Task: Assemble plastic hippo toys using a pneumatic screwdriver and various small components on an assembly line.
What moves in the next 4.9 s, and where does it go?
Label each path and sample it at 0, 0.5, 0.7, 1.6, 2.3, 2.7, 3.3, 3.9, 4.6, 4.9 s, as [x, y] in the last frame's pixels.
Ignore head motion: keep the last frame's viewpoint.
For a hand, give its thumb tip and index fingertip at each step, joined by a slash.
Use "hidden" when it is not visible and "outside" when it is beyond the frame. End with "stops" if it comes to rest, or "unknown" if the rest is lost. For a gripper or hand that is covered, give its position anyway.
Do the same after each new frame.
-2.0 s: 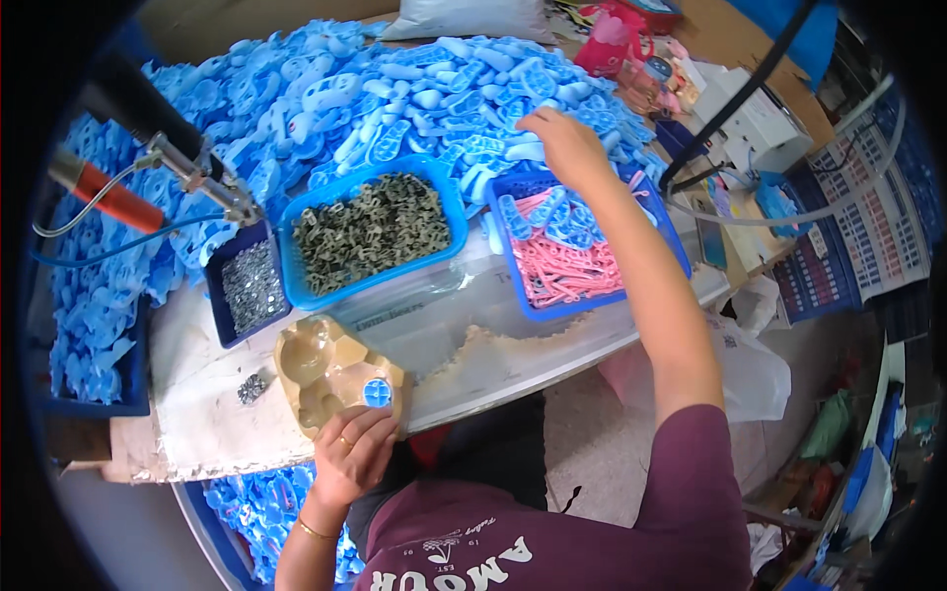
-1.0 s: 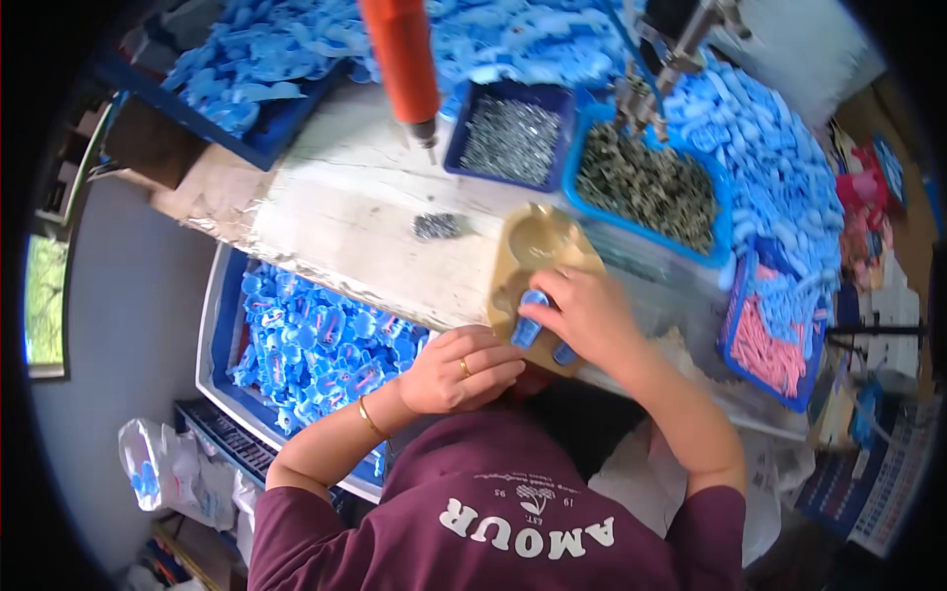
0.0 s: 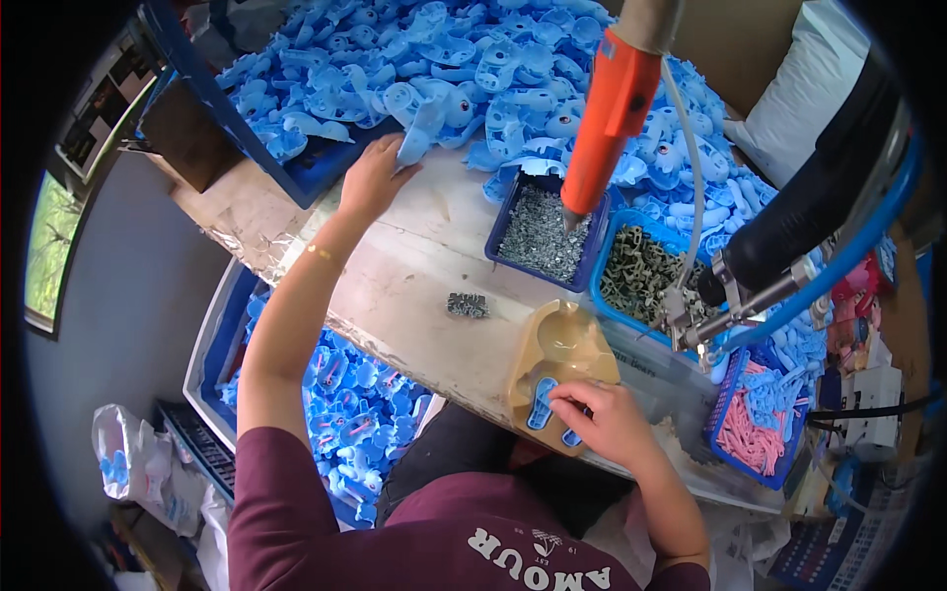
orange electric screwdriver: [608, 121] [608, 121] [608, 121] [651, 115] [722, 129] [762, 165] [755, 182] [751, 180] [731, 189] [729, 183]
left hand: [414, 169]/[410, 143] [442, 141]/[442, 111] [464, 132]/[470, 81] [589, 198]/[615, 172] [400, 130]/[439, 103] [577, 182]/[621, 130] [622, 156]/[649, 154] [449, 125]/[483, 106] [514, 90]/[538, 58] [505, 78]/[521, 71]
right hand: [555, 408]/[554, 398] [541, 400]/[540, 390] [534, 400]/[533, 388] [509, 220]/[509, 141] [625, 207]/[639, 148] [654, 230]/[667, 171] [646, 245]/[659, 180] [652, 244]/[666, 191] [628, 255]/[634, 197] [629, 254]/[635, 197]

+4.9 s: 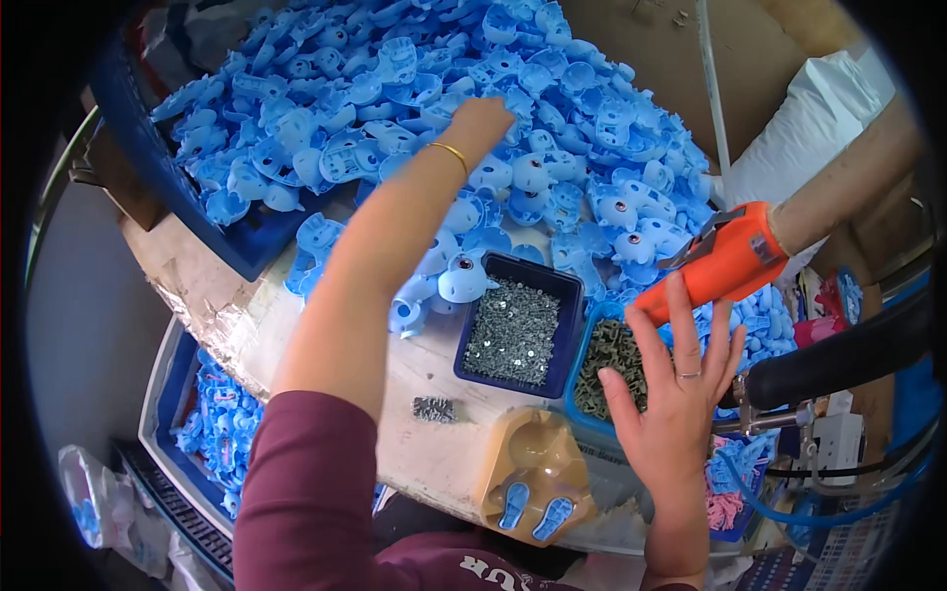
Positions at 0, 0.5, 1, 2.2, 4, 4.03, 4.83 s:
orange electric screwdriver: [715, 264] [708, 266] [699, 259] [698, 259] [686, 257] [683, 254] [491, 256]
left hand: [486, 128]/[504, 120] [415, 208]/[433, 146] [339, 113]/[308, 102] [277, 141]/[295, 115] [259, 124]/[256, 108] [259, 119]/[257, 101] [421, 278]/[432, 243]
right hand: [616, 377]/[633, 323] [619, 370]/[635, 317] [604, 368]/[622, 314] [607, 386]/[618, 331] [585, 389]/[595, 339] [583, 388]/[592, 338] [572, 400]/[579, 356]

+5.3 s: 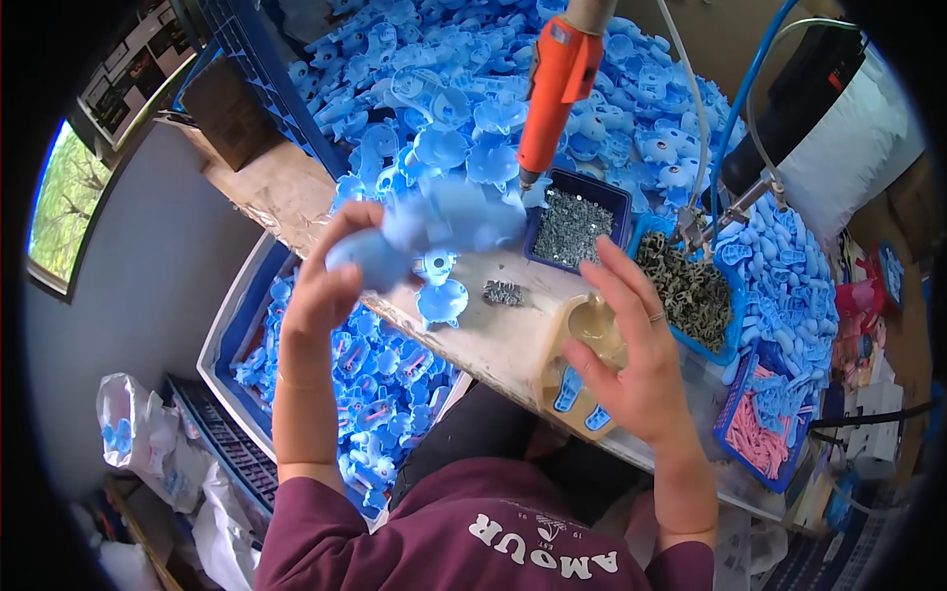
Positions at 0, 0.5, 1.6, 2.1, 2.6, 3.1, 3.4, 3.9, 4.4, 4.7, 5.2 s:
blue hippo body shell: [426, 230] [617, 332] [587, 365] [586, 367] [595, 372] [588, 363] stops
small olive plastic clip: hidden hidden hidden hidden [689, 319] [622, 367] [625, 376] [624, 382] [623, 378] [614, 384] [584, 365]
pink plastic lever: hidden hidden hidden hidden hidden hidden hidden [693, 411] [631, 384] [622, 389] [586, 374]
left hand: [352, 275]/[390, 213] [528, 375]/[521, 308] [586, 403]/[609, 357] [587, 403]/[607, 361] [613, 386]/[635, 344] [624, 359]/[627, 353] [627, 370]/[632, 361] [630, 363]/[627, 365] [628, 364]/[622, 366] [619, 365]/[615, 371] [565, 322]/[568, 311]
right hand: [568, 344]/[575, 280] [633, 378]/[640, 357] [602, 416]/[626, 370] [695, 303]/[698, 296] [693, 312]/[688, 308] [742, 410]/[743, 406] [734, 403]/[739, 406] [703, 428]/[703, 415] [640, 397]/[640, 394] [634, 402]/[637, 390] [591, 377]/[599, 372]

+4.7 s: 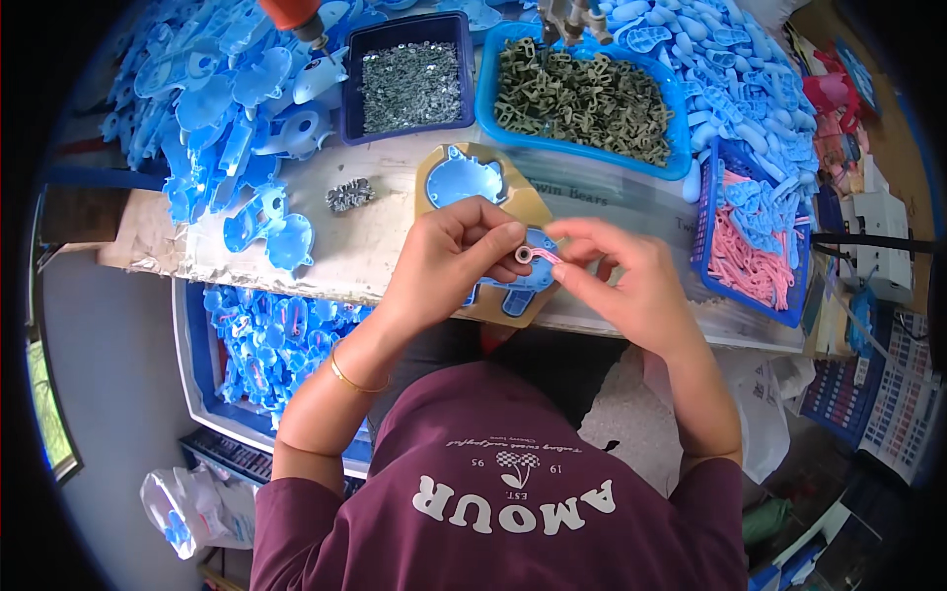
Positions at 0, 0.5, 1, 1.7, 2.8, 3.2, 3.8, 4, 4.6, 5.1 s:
orange electric screwdriver: [291, 12] [291, 12] [291, 12] [291, 12] [291, 12] outside outside outside [605, 30] [630, 63]
small olive plastic clip: [521, 253] [476, 240] [471, 242] [470, 242] [447, 244] [447, 244] [447, 244] [447, 244] hidden hidden
pink plastic lever: [539, 254] [483, 250] [476, 252] [473, 251] [485, 256] stops
left hand: [514, 227]/[518, 236] [419, 202]/[423, 184] [438, 248]/[439, 234] [451, 271]/[452, 248] [439, 241]/[444, 206] [435, 104]/[430, 92] [437, 105]/[429, 92] [438, 101]/[426, 98] [509, 221]/[502, 205] [527, 254]/[521, 232]
right hand: [558, 269]/[557, 250] [490, 254]/[497, 243] [484, 253]/[492, 246] [486, 254]/[493, 249] [351, 23]/outside outside [423, 8]/outside [446, 7]/outside [429, 103]/[439, 73] [466, 131]/[462, 102]

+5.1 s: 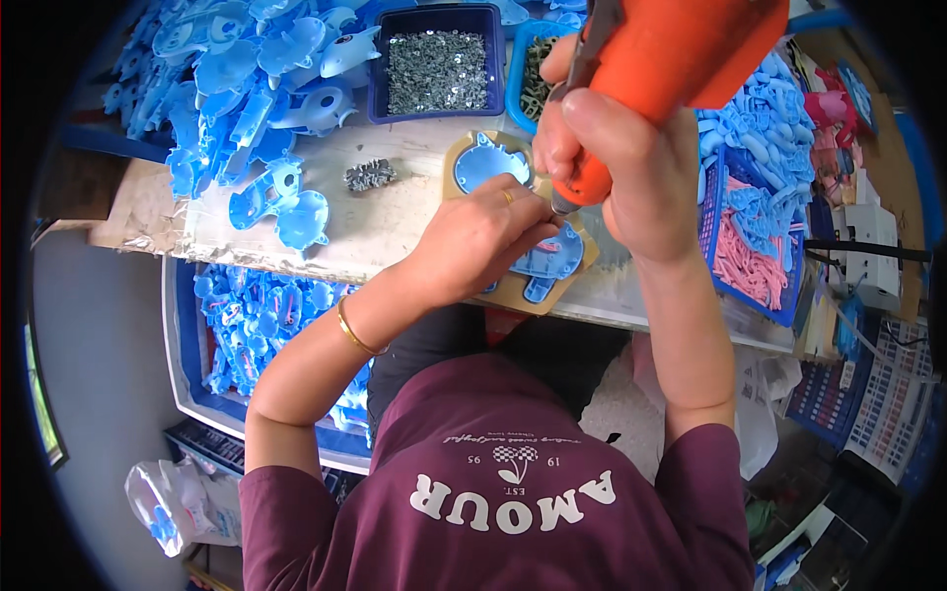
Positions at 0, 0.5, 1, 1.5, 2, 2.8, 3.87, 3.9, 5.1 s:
blue hippo body shell: [521, 225] [519, 217] [517, 216] [522, 223] [513, 220] [520, 228] [293, 319] [293, 319] hidden
orange electric screwdriver: [666, 71] [653, 124] [657, 134] [495, 8] outside outside stops
black pneumatic tool with blue hose: hidden hidden hidden hidden outside [663, 40] outside stops
left hand: [551, 242]/[545, 219] [534, 271]/[536, 242] [535, 269]/[531, 245] [505, 259]/[511, 241] [491, 283]/[501, 235] [502, 284]/[510, 236] [259, 357]/[247, 322] [264, 345]/[250, 304] [496, 300]/[520, 278]
right hand: [543, 110]/[530, 85] [579, 163]/[565, 135] [574, 173]/[578, 155] outside unknown

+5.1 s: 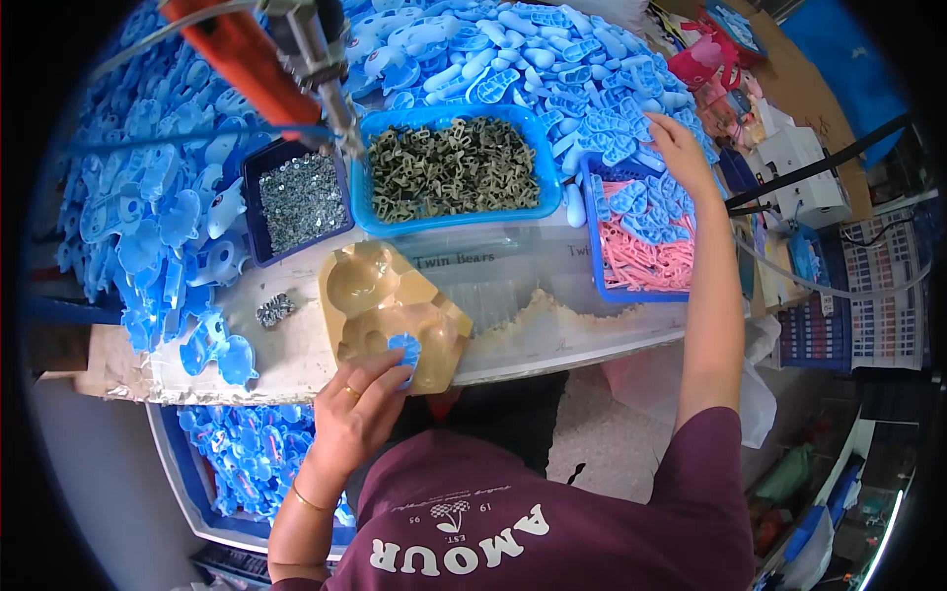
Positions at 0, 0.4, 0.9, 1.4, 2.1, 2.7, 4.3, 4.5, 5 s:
blue plastic hippo leg: [402, 355] [429, 343] [429, 341] [432, 342] [429, 371] stops
blue plastic hippo leg: hidden hidden hidden hidden [392, 341] [360, 364] hidden hidden hidden
blue hippo body shell: [216, 349] [216, 349] [216, 349] [216, 349] [216, 349] [235, 399] [391, 315] stops
left hand: [399, 389]/[405, 368] [422, 386]/[436, 364] [420, 383]/[430, 366] [424, 388]/[437, 362] [376, 413]/[380, 397] [212, 453]/[215, 434] [427, 357]/[414, 303] stops
right hand: [647, 127]/[640, 115] [578, 143]/[561, 130] [615, 94]/[617, 81] [586, 43]/[586, 36] [396, 343]/[388, 325] [344, 371]/[306, 317] [454, 352]/[436, 305] stops

